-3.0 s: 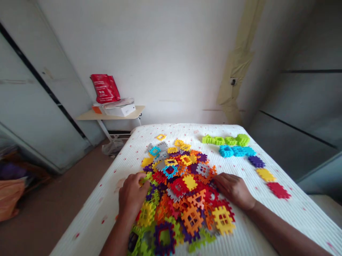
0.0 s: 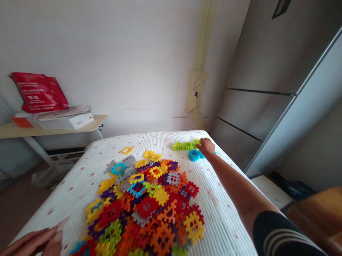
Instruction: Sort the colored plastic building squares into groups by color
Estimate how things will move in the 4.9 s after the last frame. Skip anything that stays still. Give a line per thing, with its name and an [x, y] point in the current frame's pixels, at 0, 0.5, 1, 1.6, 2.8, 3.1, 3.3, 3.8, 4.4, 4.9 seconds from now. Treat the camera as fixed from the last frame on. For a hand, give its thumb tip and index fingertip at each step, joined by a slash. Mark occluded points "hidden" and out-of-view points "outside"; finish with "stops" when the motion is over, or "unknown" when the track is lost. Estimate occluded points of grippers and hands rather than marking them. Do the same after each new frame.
lime green window square: [112, 233] [112, 233] [112, 233] [112, 233] [118, 231] [118, 230] [119, 228] [121, 229] [123, 218] [128, 209]
right hand: [197, 143]/[200, 143] [197, 145]/[199, 144] [195, 143]/[198, 142] [194, 179]/[194, 179] stops

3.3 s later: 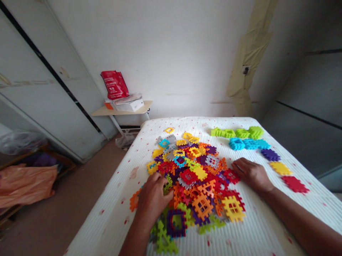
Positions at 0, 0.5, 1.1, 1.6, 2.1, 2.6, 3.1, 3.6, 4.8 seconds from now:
lime green window square: [168, 183] [169, 184] [171, 177] [175, 172] [170, 171] [171, 172] [174, 171] [186, 165] [245, 130]
left hand: [169, 189]/[167, 185] [169, 190]/[169, 185] [167, 177]/[167, 170] [171, 180]/[172, 174] [165, 177]/[162, 168] [169, 176]/[162, 174] [169, 169]/[163, 166] [182, 167]/[176, 161] unknown
right hand: [233, 166]/[234, 169] [233, 167]/[234, 169] [233, 166]/[234, 169] [234, 166]/[235, 169] [235, 164]/[235, 169] [235, 164]/[236, 168] [207, 173]/[203, 167] [190, 178]/[192, 157] [242, 130]/[246, 130]

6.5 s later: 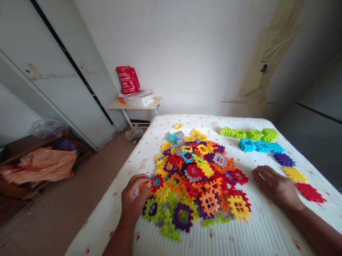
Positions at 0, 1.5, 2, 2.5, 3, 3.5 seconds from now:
purple open frame square: [183, 217] [183, 217] [197, 213] [194, 225] [191, 227] [188, 228]
orange window square: [209, 203] [209, 203] [222, 196] hidden hidden hidden
yellow window square: [239, 207] [239, 207] [254, 202] stops
left hand: [148, 183]/[149, 181] [180, 195]/[185, 184] [198, 225]/[195, 202] [192, 223]/[191, 213] [189, 215]/[189, 211] [187, 214]/[189, 209]
right hand: [255, 176]/[253, 175] [254, 178]/[250, 174] [222, 216]/[213, 197] [211, 203]/[204, 189] unknown

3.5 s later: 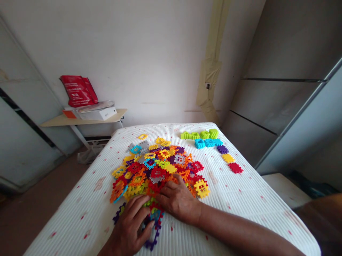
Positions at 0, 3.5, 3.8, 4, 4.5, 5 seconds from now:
right hand: [159, 203]/[159, 200] [212, 131]/[216, 129] [211, 131]/[216, 129] [209, 130]/[212, 127] [200, 163]/[201, 165] [201, 161]/[201, 164]

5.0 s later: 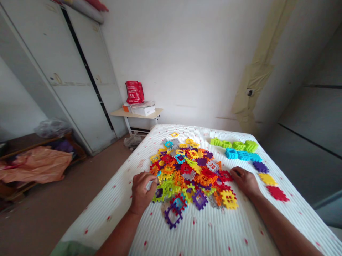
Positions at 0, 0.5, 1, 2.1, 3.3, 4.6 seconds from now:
lime green building piece: [168, 188] [171, 189] [172, 188] [186, 159] [190, 162] [237, 171]
lime green open frame square: [159, 193] hidden hidden [182, 172] [185, 177] [182, 175]
left hand: [155, 180]/[157, 181] [169, 195]/[172, 180] [170, 192]/[173, 181] [182, 162]/[182, 161] [186, 167]/[186, 161] [184, 166]/[182, 158]
right hand: [231, 171]/[231, 174] [231, 172]/[230, 174] [232, 171]/[230, 174] [232, 171]/[230, 174] [191, 170]/[195, 160] [234, 173]/[241, 171]

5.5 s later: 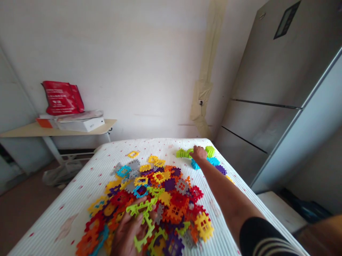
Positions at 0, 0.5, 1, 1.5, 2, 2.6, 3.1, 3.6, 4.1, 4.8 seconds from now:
lime green triangle piece: [140, 208] [140, 207] [141, 206] [145, 202] [152, 214] [154, 205] [153, 201] [172, 156] [186, 150] [186, 151]
left hand: [143, 213]/[140, 199] [141, 214]/[140, 199] [142, 213]/[139, 199] [141, 210]/[139, 196] [162, 218]/[151, 196] [150, 211]/[142, 199] [144, 213]/[139, 208] [142, 208]/[138, 203] [141, 210]/[136, 203] [139, 208]/[135, 203]
right hand: [192, 153]/[194, 150] [190, 154]/[194, 151] [191, 155]/[193, 151] [179, 159]/[178, 157] [157, 215]/[149, 213] [164, 204]/[164, 207] [162, 203]/[159, 203] [179, 160]/[175, 159] [187, 151]/[184, 150] [186, 150]/[183, 149]

